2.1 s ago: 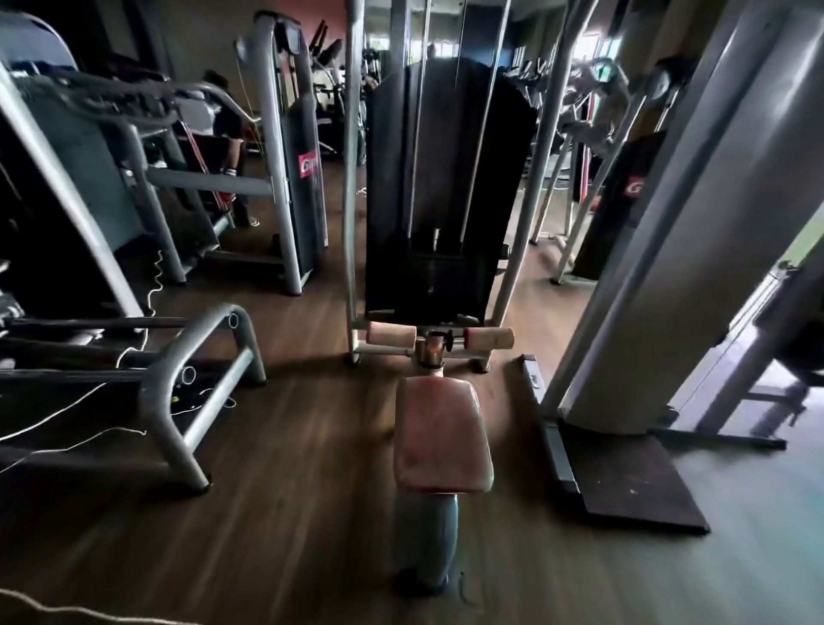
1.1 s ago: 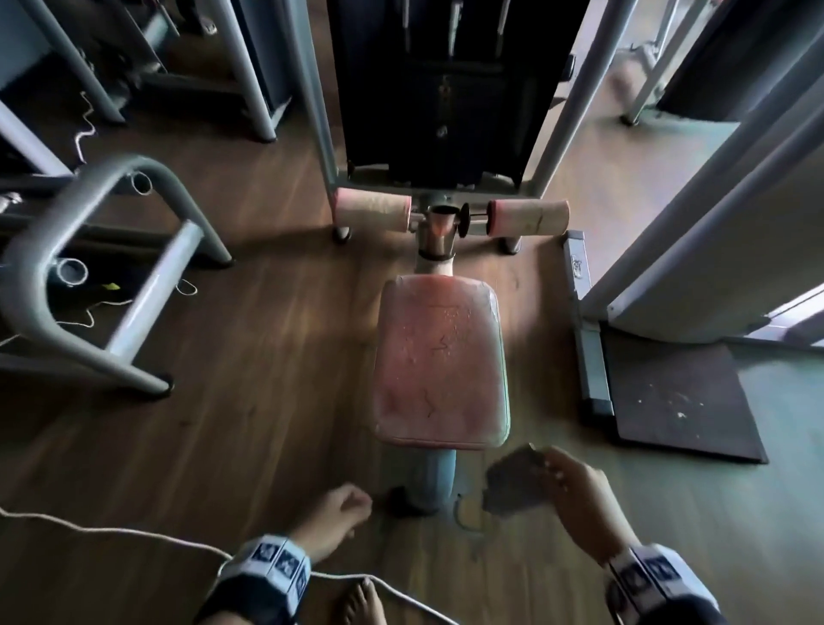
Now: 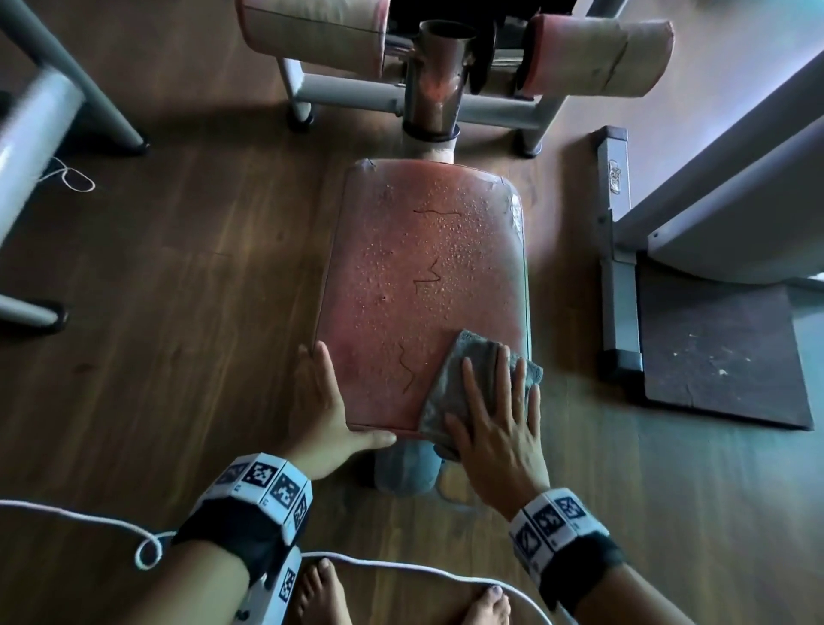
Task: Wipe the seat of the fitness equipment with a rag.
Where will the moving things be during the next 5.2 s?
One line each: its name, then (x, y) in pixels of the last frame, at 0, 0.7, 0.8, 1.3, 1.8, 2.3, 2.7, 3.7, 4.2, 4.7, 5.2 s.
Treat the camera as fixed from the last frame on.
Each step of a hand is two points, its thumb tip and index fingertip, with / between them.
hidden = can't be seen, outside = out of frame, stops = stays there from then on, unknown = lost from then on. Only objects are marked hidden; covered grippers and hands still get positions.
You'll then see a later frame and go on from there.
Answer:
gray rag: (474, 384) (478, 373) (483, 353) (486, 360) (462, 395) (438, 406) (434, 409) (415, 377) (414, 374) (417, 380) (400, 329)
left hand: (395, 437)/(312, 344) (393, 441)/(318, 341) (393, 440)/(317, 342) (393, 438)/(314, 341) (393, 438)/(314, 342) (393, 436)/(309, 342) (394, 438)/(312, 342) (393, 437)/(312, 340) (394, 439)/(312, 341) (393, 435)/(313, 344) (298, 385)/(298, 356)
right hand: (453, 420)/(475, 364) (447, 413)/(440, 360) (452, 387)/(447, 334) (455, 387)/(459, 337) (437, 413)/(436, 372) (417, 431)/(409, 394) (424, 431)/(413, 393) (403, 385)/(399, 351) (407, 378)/(403, 342) (417, 397)/(418, 351) (382, 337)/(396, 292)

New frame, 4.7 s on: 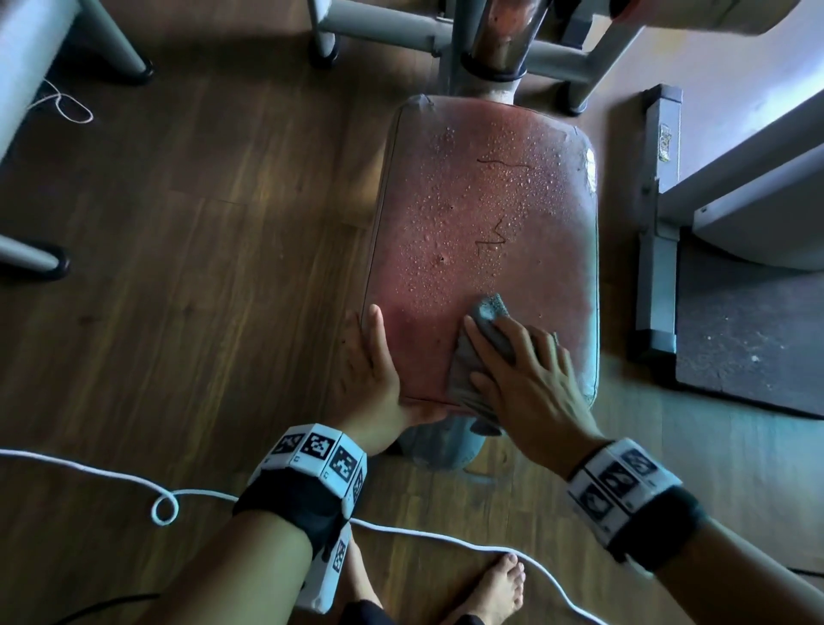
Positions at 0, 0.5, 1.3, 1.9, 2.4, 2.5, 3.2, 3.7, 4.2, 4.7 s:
gray rag: (480, 354) (460, 296) (438, 345) (429, 169) (413, 162) (409, 199) (527, 367) (480, 303) stops
left hand: (451, 412)/(364, 308) (352, 353)/(348, 320) (343, 333)/(351, 318) (379, 361)/(356, 323) (378, 360)/(360, 326) (378, 359)/(361, 324) (441, 300)/(371, 255) (428, 295)/(367, 254) stops
right hand: (481, 372)/(482, 321) (441, 304)/(456, 253) (425, 380)/(413, 324) (406, 174)/(400, 133) (390, 170)/(399, 120) (386, 211)/(392, 163) (515, 385)/(514, 331) (475, 311)/(481, 252) (478, 309)/(485, 252) (492, 313)/(496, 258)

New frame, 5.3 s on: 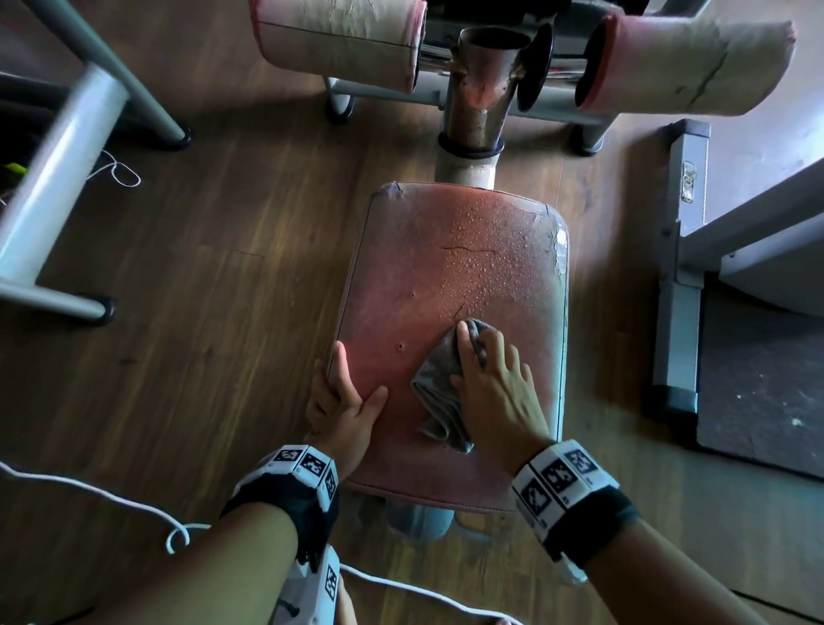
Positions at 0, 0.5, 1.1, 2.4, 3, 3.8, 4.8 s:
gray rag: (449, 380) (444, 370) (456, 366) (511, 329) (491, 302) (474, 295) (445, 305)
right hand: (457, 377)/(468, 327) (457, 369)/(464, 318) (437, 384)/(453, 334) (506, 339)/(526, 290) (489, 291)/(499, 253) (473, 280)/(477, 240) (447, 306)/(440, 259)

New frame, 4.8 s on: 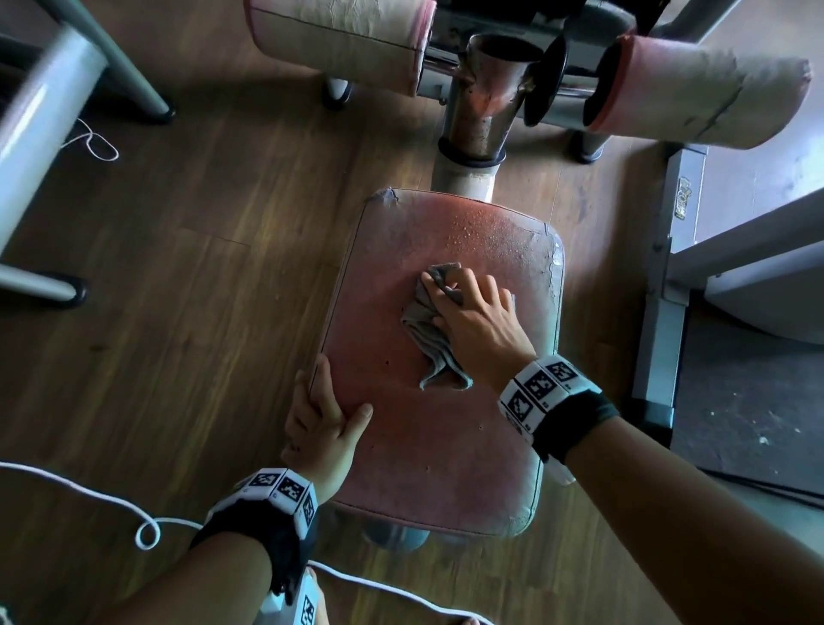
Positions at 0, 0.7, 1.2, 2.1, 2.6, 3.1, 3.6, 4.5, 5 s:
gray rag: (435, 322) (498, 242) (432, 245) (518, 238) (476, 228) (467, 228) (413, 222) (519, 328) (525, 320)
right hand: (437, 323)/(433, 274) (468, 242)/(493, 200) (408, 280)/(412, 225) (507, 225)/(497, 205) (467, 221)/(443, 184) (452, 221)/(445, 184) (389, 215)/(387, 179) (500, 335)/(540, 292) (490, 336)/(528, 294)

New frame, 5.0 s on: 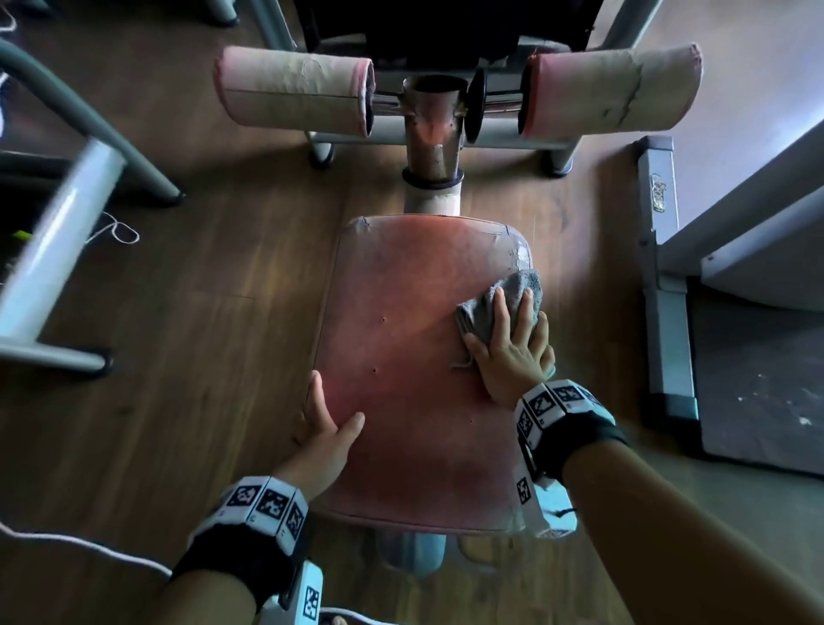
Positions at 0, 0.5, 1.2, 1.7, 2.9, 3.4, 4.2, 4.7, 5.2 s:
gray rag: (498, 313) (497, 311) (501, 280) (505, 312) (507, 408) (505, 447) (500, 489) (499, 487) (463, 523)
left hand: (361, 401)/(311, 371) (392, 320)/(338, 280) (396, 336)/(336, 275) (395, 335)/(334, 276) (399, 331)/(332, 271) (395, 333)/(332, 280) (316, 460)/(299, 407) (311, 474)/(300, 420) (301, 475)/(298, 428)
right hand: (468, 333)/(498, 290) (469, 330)/(503, 285) (499, 285)/(524, 248) (505, 315)/(532, 276) (509, 417)/(537, 364) (508, 457)/(540, 408) (496, 490)/(548, 456) (515, 467)/(551, 446) (457, 522)/(509, 520)

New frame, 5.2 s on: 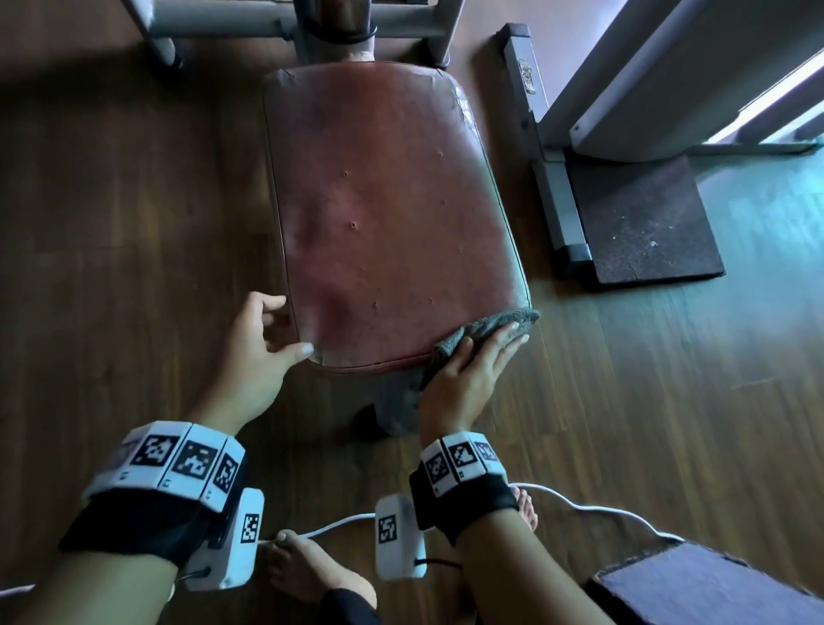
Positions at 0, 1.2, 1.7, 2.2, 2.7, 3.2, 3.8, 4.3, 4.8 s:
gray rag: (476, 339) (434, 347) (430, 347) (467, 328) (410, 281) (396, 301) (367, 321) (365, 354) (365, 363)
left hand: (309, 342)/(289, 300) (295, 281)/(278, 233) (295, 282)/(275, 224) (294, 281)/(278, 224) (291, 303)/(290, 270) (435, 273)/(389, 235) (409, 302)/(350, 267) (390, 341)/(320, 350) (407, 363)/(332, 350)
right hand: (471, 338)/(514, 320) (415, 349)/(463, 335) (418, 345)/(468, 331) (448, 330)/(493, 309) (363, 321)/(347, 267) (476, 275)/(475, 227) (469, 280)/(471, 232) (469, 281)/(474, 231) (469, 282)/(468, 235)

